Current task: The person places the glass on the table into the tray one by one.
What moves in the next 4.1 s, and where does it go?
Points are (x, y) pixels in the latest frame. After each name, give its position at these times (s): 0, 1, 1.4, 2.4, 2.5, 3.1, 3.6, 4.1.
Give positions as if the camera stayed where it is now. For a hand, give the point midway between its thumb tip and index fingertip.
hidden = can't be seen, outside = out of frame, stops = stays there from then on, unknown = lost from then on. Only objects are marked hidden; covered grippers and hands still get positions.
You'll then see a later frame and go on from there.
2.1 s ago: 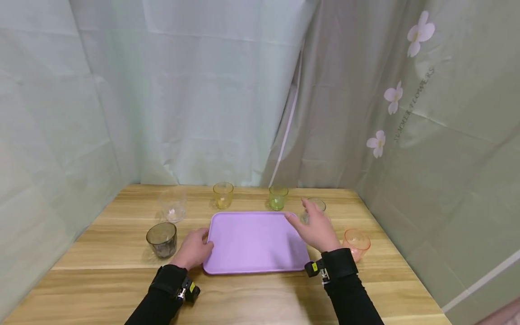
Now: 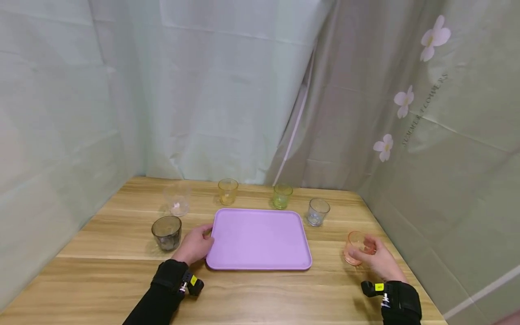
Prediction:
pink translucent glass: (358, 248) (357, 248) (355, 245) (345, 231) (343, 229) (334, 222) (326, 217) (319, 214)
right hand: (350, 242) (347, 244) (345, 240) (335, 228) (333, 226) (324, 219) (317, 215) (309, 212)

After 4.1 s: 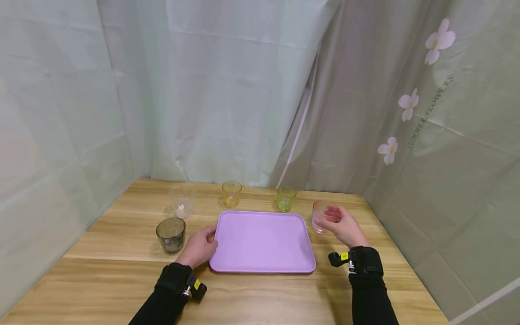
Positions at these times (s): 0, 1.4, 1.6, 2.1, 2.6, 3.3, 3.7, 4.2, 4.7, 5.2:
pink translucent glass: (323, 217) (303, 212) (301, 211) (297, 210) (291, 207) (283, 206) (279, 206) (272, 207) (265, 207) (260, 209)
right hand: (313, 214) (293, 208) (291, 208) (286, 207) (281, 205) (272, 205) (268, 205) (262, 205) (254, 208) (250, 207)

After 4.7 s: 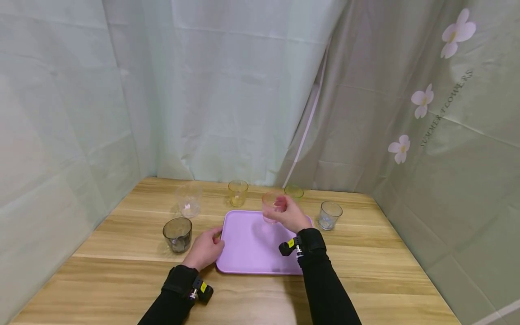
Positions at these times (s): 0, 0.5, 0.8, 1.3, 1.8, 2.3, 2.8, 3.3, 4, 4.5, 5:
pink translucent glass: (272, 208) (267, 209) (264, 209) (259, 209) (254, 212) (250, 214) stops
right hand: (261, 208) (257, 207) (254, 208) (248, 210) (243, 212) (240, 213) (236, 213) (236, 214) (237, 214) (240, 212) (246, 210)

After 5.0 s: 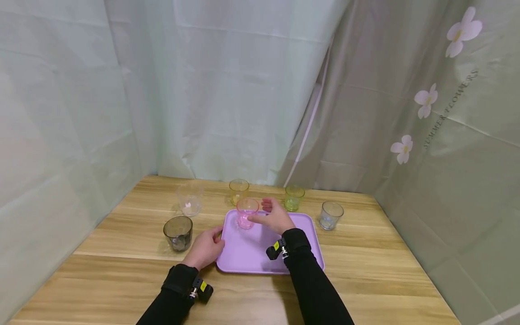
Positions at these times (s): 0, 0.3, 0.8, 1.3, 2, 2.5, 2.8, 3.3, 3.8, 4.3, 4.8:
right hand: (247, 209) (251, 208) (261, 207) (270, 207) (283, 205) (293, 200) (300, 197) (314, 193) (327, 194) (332, 200) (331, 207)

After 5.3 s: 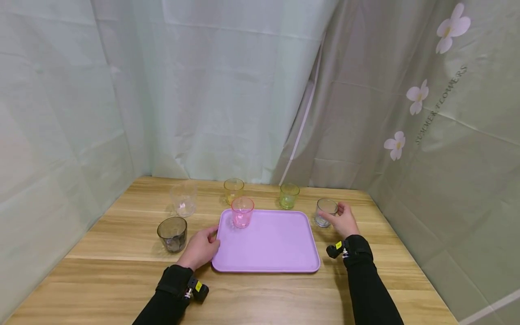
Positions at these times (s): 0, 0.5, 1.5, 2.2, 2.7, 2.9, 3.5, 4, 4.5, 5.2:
blue-gray translucent glass: (326, 212) (326, 212) (326, 212) (327, 212) (328, 206) (328, 204) (328, 198) (327, 193) (323, 190) (314, 189)
right hand: (322, 208) (318, 209) (315, 212) (318, 211) (319, 206) (318, 204) (319, 196) (319, 192) (315, 190) (305, 189)

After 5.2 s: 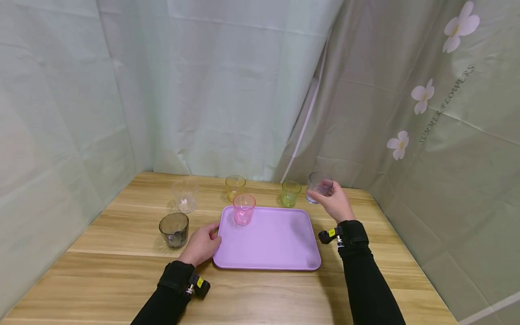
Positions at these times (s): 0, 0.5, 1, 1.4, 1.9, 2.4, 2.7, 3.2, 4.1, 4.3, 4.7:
blue-gray translucent glass: (317, 188) (311, 187) (306, 188) (301, 189) (295, 190) (290, 192) (287, 194) (283, 196) (278, 201) stops
right hand: (308, 187) (302, 187) (296, 188) (291, 189) (285, 190) (278, 193) (275, 194) (272, 197) (268, 202) stops

